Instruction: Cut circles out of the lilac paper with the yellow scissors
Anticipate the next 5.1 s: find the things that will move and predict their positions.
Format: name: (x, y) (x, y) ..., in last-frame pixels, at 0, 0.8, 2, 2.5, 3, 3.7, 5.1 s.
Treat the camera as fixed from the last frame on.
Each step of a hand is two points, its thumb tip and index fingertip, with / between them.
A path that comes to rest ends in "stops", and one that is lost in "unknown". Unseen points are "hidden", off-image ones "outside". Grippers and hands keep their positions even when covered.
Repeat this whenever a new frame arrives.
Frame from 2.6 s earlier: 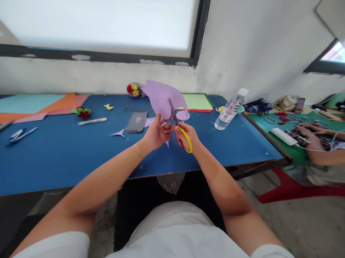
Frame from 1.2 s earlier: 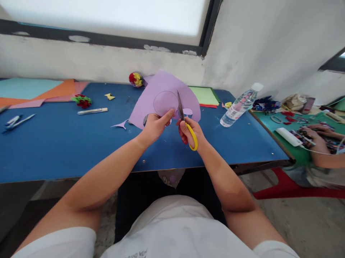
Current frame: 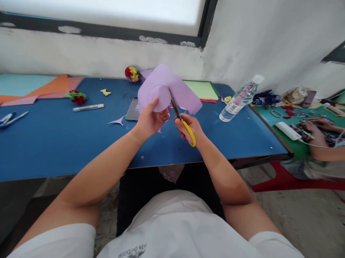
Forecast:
lilac paper sheet with a drawn circle: (164, 90) (161, 95) (159, 95) (160, 93) (160, 91) (157, 92) (157, 92)
left hand: (160, 84)/(158, 108) (166, 91)/(162, 110) (171, 105)/(166, 118) (170, 105)/(160, 117) (169, 105)/(159, 117) (174, 101)/(164, 117) (168, 101)/(164, 115)

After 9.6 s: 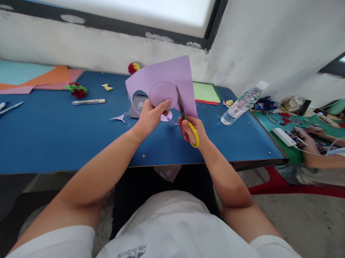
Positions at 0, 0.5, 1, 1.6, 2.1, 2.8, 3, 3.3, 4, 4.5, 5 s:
lilac paper sheet with a drawn circle: (163, 85) (161, 85) (163, 87) (165, 86) (165, 84) (165, 84) (167, 84) (167, 85) (168, 83) (172, 82) (173, 83)
left hand: (172, 100)/(166, 110) (178, 103)/(167, 112) (179, 106)/(168, 111) (178, 105)/(167, 109) (177, 102)/(166, 108) (176, 100)/(165, 106) (177, 102)/(165, 106) (176, 101)/(165, 103) (173, 95)/(162, 105) (177, 100)/(165, 106) (176, 97)/(164, 106)

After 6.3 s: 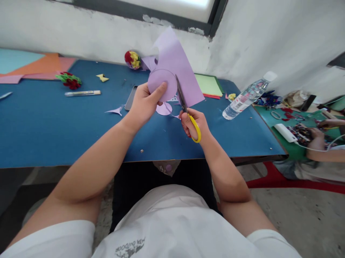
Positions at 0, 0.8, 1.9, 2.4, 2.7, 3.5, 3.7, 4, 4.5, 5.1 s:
lilac paper sheet with a drawn circle: (174, 71) (174, 75) (170, 79) (169, 73) (171, 80) (171, 77) (170, 75) (174, 77) (175, 81) (175, 83)
left hand: (170, 79)/(160, 95) (174, 80)/(162, 94) (169, 85)/(156, 98) (165, 79)/(152, 95) (168, 80)/(159, 96) (173, 84)/(157, 98) (173, 85)/(157, 99) (173, 84)/(162, 97) (175, 90)/(161, 99) (172, 91)/(159, 99)
right hand: (179, 111)/(181, 120) (180, 112)/(179, 121) (181, 107)/(175, 119) (182, 109)/(175, 121) (182, 108)/(176, 120) (181, 108)/(176, 118) (181, 109)/(175, 108) (181, 109)/(175, 112) (182, 109)/(176, 115) (182, 111)/(180, 121)

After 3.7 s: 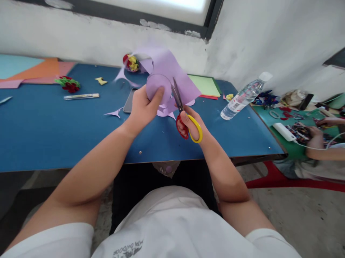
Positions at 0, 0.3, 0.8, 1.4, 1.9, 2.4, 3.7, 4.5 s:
lilac paper sheet with a drawn circle: (167, 78) (171, 80) (173, 83) (172, 86) (173, 86) (172, 89) (169, 90) (171, 95)
left hand: (170, 87)/(155, 101) (170, 87)/(159, 100) (172, 92)/(159, 101) (170, 93)/(157, 101) (170, 87)/(155, 100) (171, 88)/(157, 101) (168, 81)/(158, 95) (172, 87)/(161, 98)
right hand: (178, 110)/(173, 109) (177, 111)/(173, 114) (179, 111)/(174, 116) (179, 113)/(178, 122) (179, 113)/(178, 121) (180, 112)/(179, 122) (175, 111)/(178, 122) (177, 111)/(178, 120)

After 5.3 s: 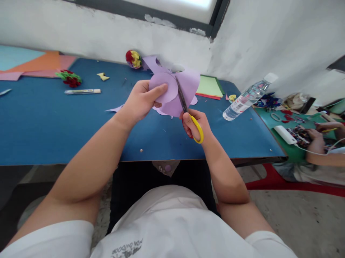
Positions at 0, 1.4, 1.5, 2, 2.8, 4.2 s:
left hand: (175, 82)/(160, 96) (177, 95)/(162, 103) (177, 96)/(162, 103) (177, 94)/(161, 103) (177, 86)/(159, 101) (174, 93)/(157, 100)

